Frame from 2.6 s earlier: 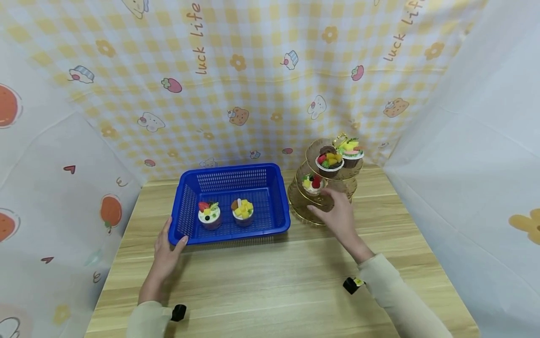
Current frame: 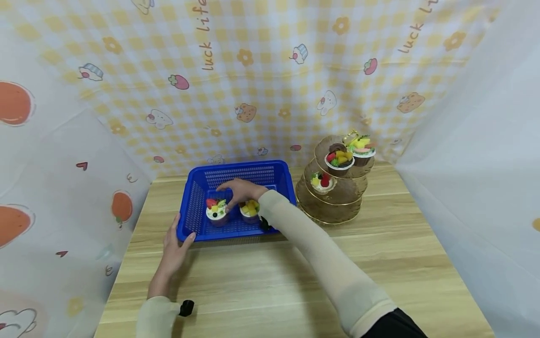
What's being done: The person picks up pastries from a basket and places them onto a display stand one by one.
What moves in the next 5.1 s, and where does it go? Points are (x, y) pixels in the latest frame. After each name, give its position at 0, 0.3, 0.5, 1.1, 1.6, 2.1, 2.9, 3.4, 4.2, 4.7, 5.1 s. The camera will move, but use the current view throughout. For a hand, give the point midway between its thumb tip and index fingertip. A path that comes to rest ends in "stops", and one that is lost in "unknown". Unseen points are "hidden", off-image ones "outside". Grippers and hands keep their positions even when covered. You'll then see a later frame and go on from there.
cream cupcake with strawberry, blueberry and kiwi: (218, 211) (218, 211) (218, 211) (218, 211) (217, 212) (216, 211) (218, 180) (248, 187) (345, 205) (355, 194) (352, 185)
right hand: (215, 202) (215, 204) (216, 204) (214, 209) (214, 210) (213, 210) (217, 178) (248, 187) (349, 205) (358, 194) (355, 185)

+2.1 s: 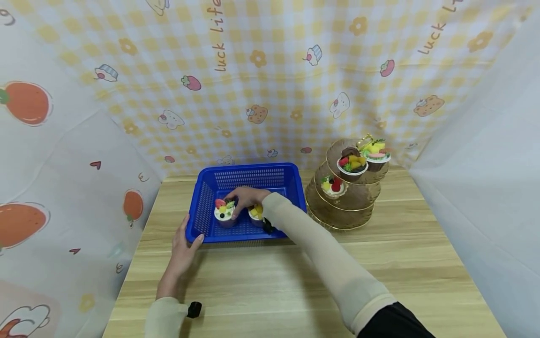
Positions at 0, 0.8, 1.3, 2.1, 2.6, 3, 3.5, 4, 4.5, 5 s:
cream cupcake with strawberry, blueberry and kiwi: (225, 212) (228, 181) (258, 190) (357, 211) (368, 199) (364, 190) stops
right hand: (222, 211) (226, 180) (258, 190) (362, 211) (371, 199) (368, 190) (365, 185) (366, 186) (368, 187) (380, 196)

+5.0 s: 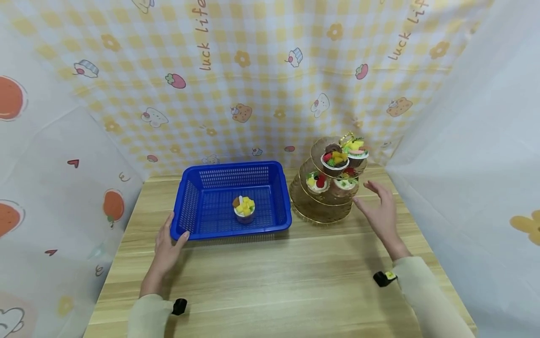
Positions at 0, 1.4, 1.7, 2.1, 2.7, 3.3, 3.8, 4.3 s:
cupcake with mango cubes and brown biscuit: (244, 208) (244, 208) (244, 208) (244, 208) (243, 200) (236, 180) (267, 184) (306, 205)
right hand: (358, 190) (237, 198) (238, 205) (240, 210) (238, 200) (234, 177) (266, 183) (307, 206)

